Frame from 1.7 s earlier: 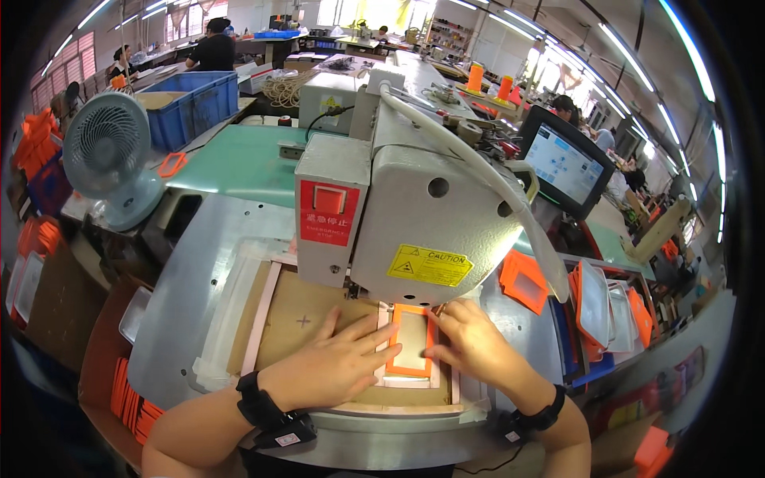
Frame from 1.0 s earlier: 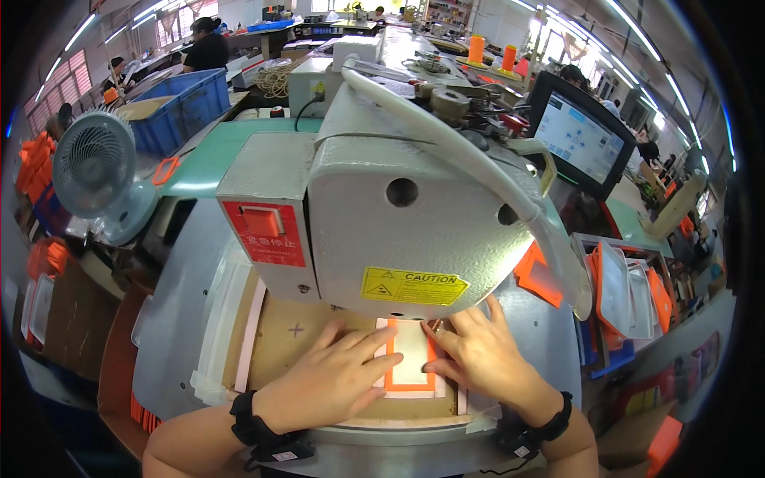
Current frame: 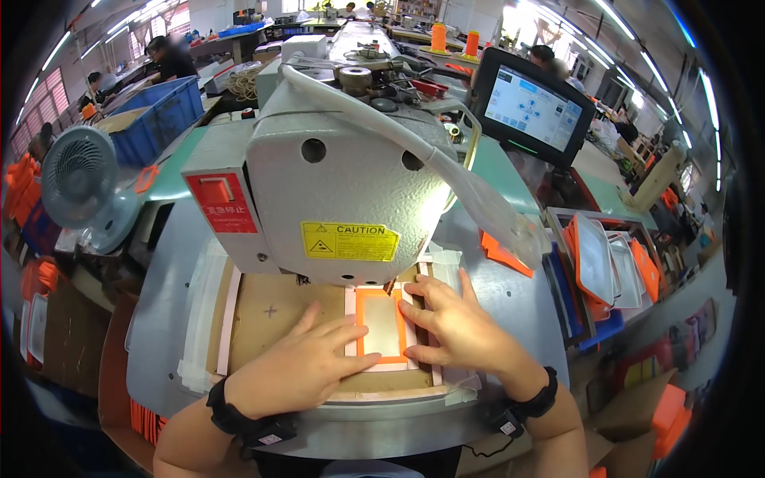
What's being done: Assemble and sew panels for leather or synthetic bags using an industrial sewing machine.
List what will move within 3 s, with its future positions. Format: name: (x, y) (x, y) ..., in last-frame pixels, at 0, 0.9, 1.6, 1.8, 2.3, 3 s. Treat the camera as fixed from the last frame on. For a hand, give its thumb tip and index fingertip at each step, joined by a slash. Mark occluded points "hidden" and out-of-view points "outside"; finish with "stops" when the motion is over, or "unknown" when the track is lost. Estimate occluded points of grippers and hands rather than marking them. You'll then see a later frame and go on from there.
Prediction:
orange first-aid case shell with silver lining: (593, 259) (593, 259) (601, 240) (632, 280) (606, 407) (354, 403)
left hand: (340, 372)/(374, 355) (346, 378)/(376, 363) (336, 373)/(364, 367) (339, 380)/(370, 371) outside/(565, 425) (224, 380)/(268, 376)
right hand: (412, 350)/(405, 304) (438, 338)/(425, 307) (605, 281)/(609, 281) (662, 304)/(661, 296) (601, 444)/(605, 402) (508, 399)/(504, 395)

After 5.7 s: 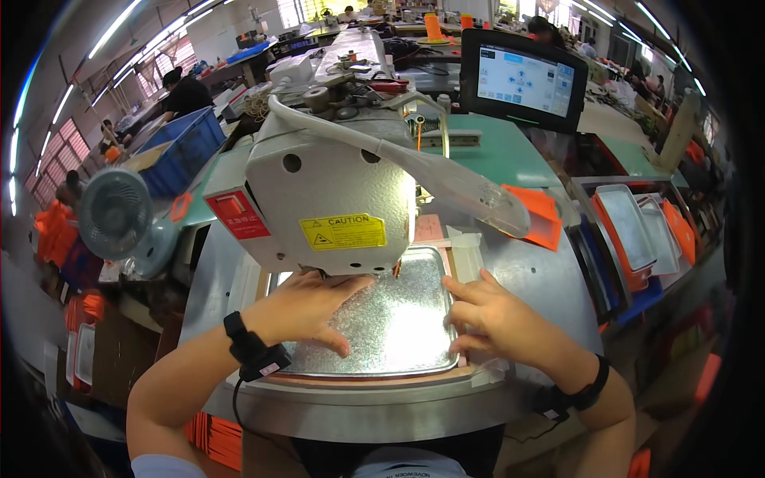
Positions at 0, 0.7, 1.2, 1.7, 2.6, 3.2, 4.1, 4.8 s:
orange first-aid case shell with silver lining: (365, 315) (369, 310) (373, 313) (373, 309) (361, 320) (354, 322) (353, 318) (326, 310)
left hand: (347, 355)/(367, 280) (350, 387)/(351, 313) (346, 390)/(346, 315) (335, 376)/(352, 306) (360, 380)/(377, 317) (361, 382)/(376, 322) (358, 381)/(373, 322) (328, 372)/(344, 314)
right hand: (456, 352)/(457, 325) (453, 342)/(447, 289) (454, 315)/(450, 305) (437, 335)/(437, 294) (462, 341)/(447, 268) (463, 348)/(446, 271) (458, 345)/(447, 273) (429, 340)/(438, 295)

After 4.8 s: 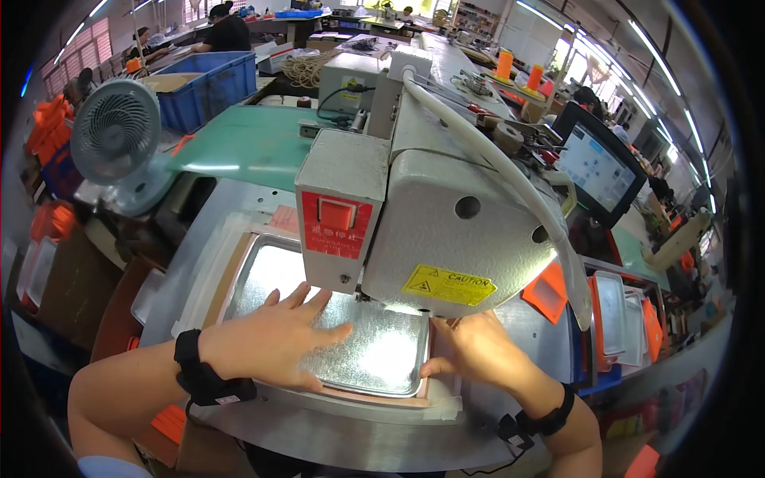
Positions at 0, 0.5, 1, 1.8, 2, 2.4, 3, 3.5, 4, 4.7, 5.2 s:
orange first-aid case shell with silver lining: (327, 320) (332, 300) (353, 319) (374, 324) (375, 321) (363, 337) (361, 338) (306, 319) (246, 317) (187, 290) (204, 307)
left hand: (317, 387)/(348, 330) (319, 357)/(346, 306) (336, 329)/(347, 283) (366, 336)/(362, 306) (368, 339)/(362, 305) (358, 397)/(357, 321) (260, 334)/(266, 296) (169, 339)/(182, 282) (246, 371)/(243, 342) (172, 367)/(177, 328) (179, 364)/(179, 329)
right hand: (424, 376)/(441, 333) (421, 349)/(425, 301) (443, 302)/(453, 255) (463, 292)/(445, 254) (456, 311)/(454, 256) (448, 377)/(462, 314) (437, 372)/(459, 324) (403, 363)/(413, 329) (371, 360)/(364, 329) (454, 308)/(454, 313) (379, 374)/(370, 361)

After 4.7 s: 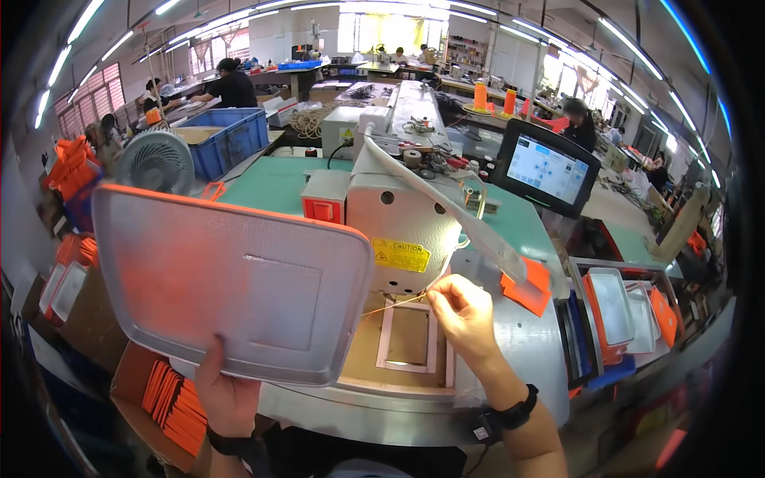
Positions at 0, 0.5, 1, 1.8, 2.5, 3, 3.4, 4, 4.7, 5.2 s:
orange first-aid case shell with silver lining: (229, 284) (238, 306) (244, 267) (225, 317) (252, 320) (250, 317) (249, 320) (250, 318) (243, 318) (234, 318)
left hand: (212, 341)/(218, 315) (214, 349)/(215, 325) (244, 330)/(230, 303) (205, 351)/(209, 336) (237, 361)/(223, 338) (240, 361)/(228, 339) (239, 358)/(232, 340) (239, 361)/(227, 339) (228, 362)/(215, 336) (220, 356)/(212, 335)
right hand: (432, 295)/(433, 299) (376, 350)/(368, 338) (430, 291)/(433, 295) (378, 371)/(382, 372) (385, 374)/(387, 375) (386, 371)/(390, 372) (387, 372)/(390, 373) (444, 300)/(439, 309) (453, 235)/(440, 255) (442, 247)/(443, 238)

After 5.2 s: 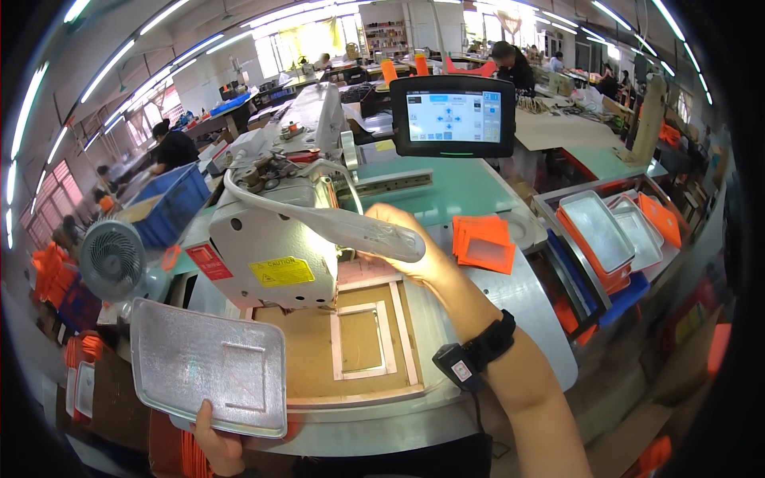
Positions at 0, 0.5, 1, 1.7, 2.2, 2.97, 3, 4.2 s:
orange window frame with clear film: hidden hidden (182, 436) (181, 456) (183, 455) (180, 463) (174, 460) hidden
orange first-aid case shell with silver lining: (209, 367) (204, 369) (151, 409) (154, 418) (153, 420) (147, 437) (142, 440) hidden
left hand: (205, 404)/(197, 388) (202, 405)/(197, 388) (178, 396)/(180, 367) (164, 382)/(179, 361) (159, 386)/(176, 361) (148, 399)/(155, 373) (142, 403)/(146, 378) (141, 389)/(133, 369)
right hand: (355, 242)/(357, 232) (356, 242)/(355, 240) (378, 226)/(373, 227) (389, 214)/(387, 219) (385, 216)/(381, 201) (391, 214)/(388, 197) (392, 213)/(388, 197) (454, 350)/(447, 335)

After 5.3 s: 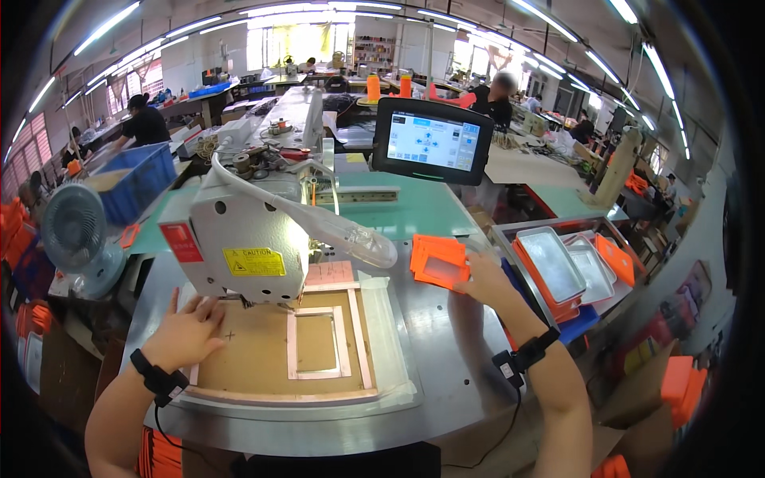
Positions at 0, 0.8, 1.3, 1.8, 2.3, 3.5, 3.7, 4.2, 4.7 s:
orange window frame with clear film: (442, 270) (357, 331) (320, 343) (318, 343) (316, 344) (315, 340) (323, 341) stops
orange first-aid case shell with silver lining: (550, 264) (550, 264) (550, 264) (550, 264) (550, 264) (550, 264) (553, 262) (546, 259) (591, 226)
left hand: (220, 346)/(221, 311) (284, 367)/(302, 349) (283, 371)/(302, 350) (305, 367)/(308, 328) (304, 370)/(308, 329) (301, 385)/(320, 371) (307, 384)/(323, 373) (291, 381)/(313, 371) (304, 387)/(319, 375)
right hand: (457, 285)/(468, 260) (362, 306)/(363, 304) (339, 320)/(325, 306) (335, 323)/(330, 316) (354, 340)/(351, 328) (456, 316)/(454, 296) (549, 304)/(553, 295) (551, 292)/(553, 296) (631, 281)/(627, 280)

